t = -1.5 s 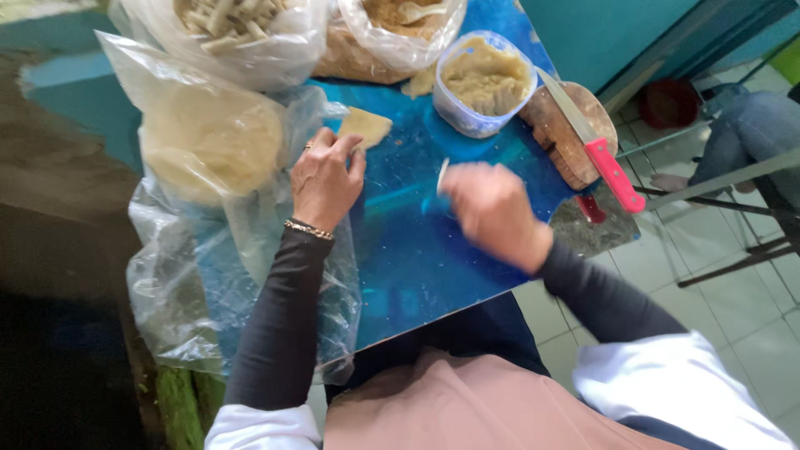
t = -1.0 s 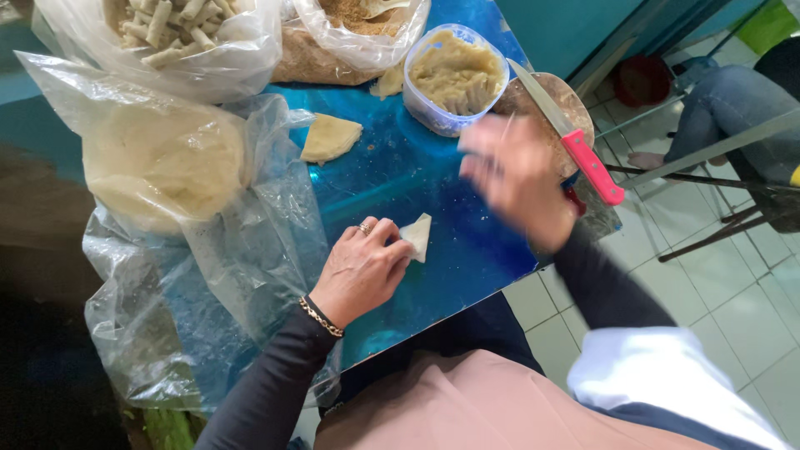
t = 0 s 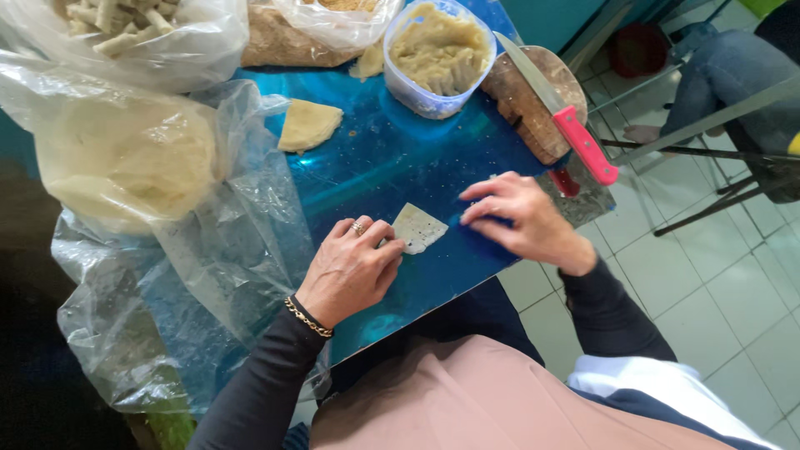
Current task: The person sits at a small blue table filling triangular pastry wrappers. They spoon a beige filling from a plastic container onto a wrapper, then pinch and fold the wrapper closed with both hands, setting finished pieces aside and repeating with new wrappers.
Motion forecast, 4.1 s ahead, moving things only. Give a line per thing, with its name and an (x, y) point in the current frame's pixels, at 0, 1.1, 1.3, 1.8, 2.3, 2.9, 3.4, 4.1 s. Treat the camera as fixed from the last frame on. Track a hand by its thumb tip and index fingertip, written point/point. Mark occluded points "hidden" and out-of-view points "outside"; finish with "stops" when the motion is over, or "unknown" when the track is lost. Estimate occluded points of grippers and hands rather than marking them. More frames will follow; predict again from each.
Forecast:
left hand: (396, 264)/(398, 253) (405, 258)/(395, 254) (403, 255)/(394, 251) (401, 255)/(397, 250) (401, 256)/(398, 251) (400, 256)/(396, 253) (333, 193)/(332, 185) (321, 173)/(321, 149)
right hand: (472, 220)/(469, 212) (458, 114)/(460, 92) (467, 103)/(462, 85) (442, 204)/(411, 199) (441, 211)/(408, 203) (478, 128)/(459, 95) (332, 139)/(323, 126) (315, 112)/(316, 104)

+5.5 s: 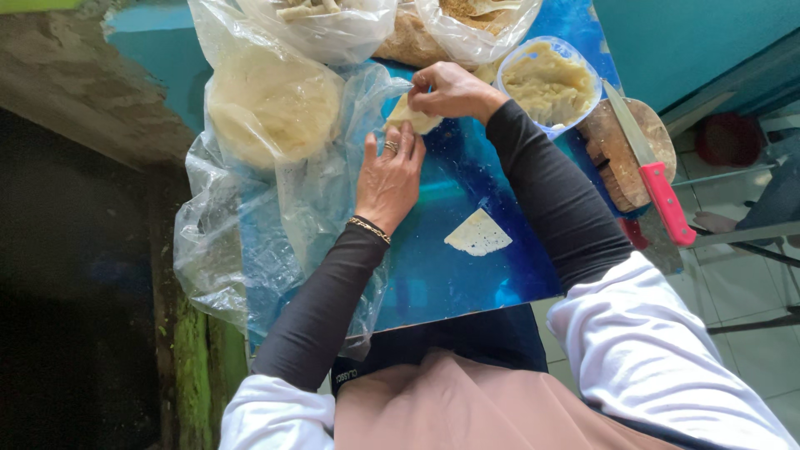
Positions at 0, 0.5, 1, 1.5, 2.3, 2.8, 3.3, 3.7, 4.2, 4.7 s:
smooth triangular pastry wrapper: (414, 112) (418, 73) (479, 146) (461, 187) stops
small white plastic spoon: (484, 6) hidden hidden hidden hidden hidden hidden hidden (484, 5) (487, 28)
left hand: (409, 161)/(412, 133) (406, 163)/(410, 136) (410, 164)/(419, 150) (431, 209)/(443, 201) (434, 212)/(437, 205) stops
right hand: (415, 103)/(419, 104) (433, 51)/(428, 55) (487, 166)/(482, 161) (509, 175)/(501, 156) (494, 175)/(472, 166) (492, 162)/(474, 152) (527, 137)/(512, 115) (572, 161)/(556, 140) outside unknown

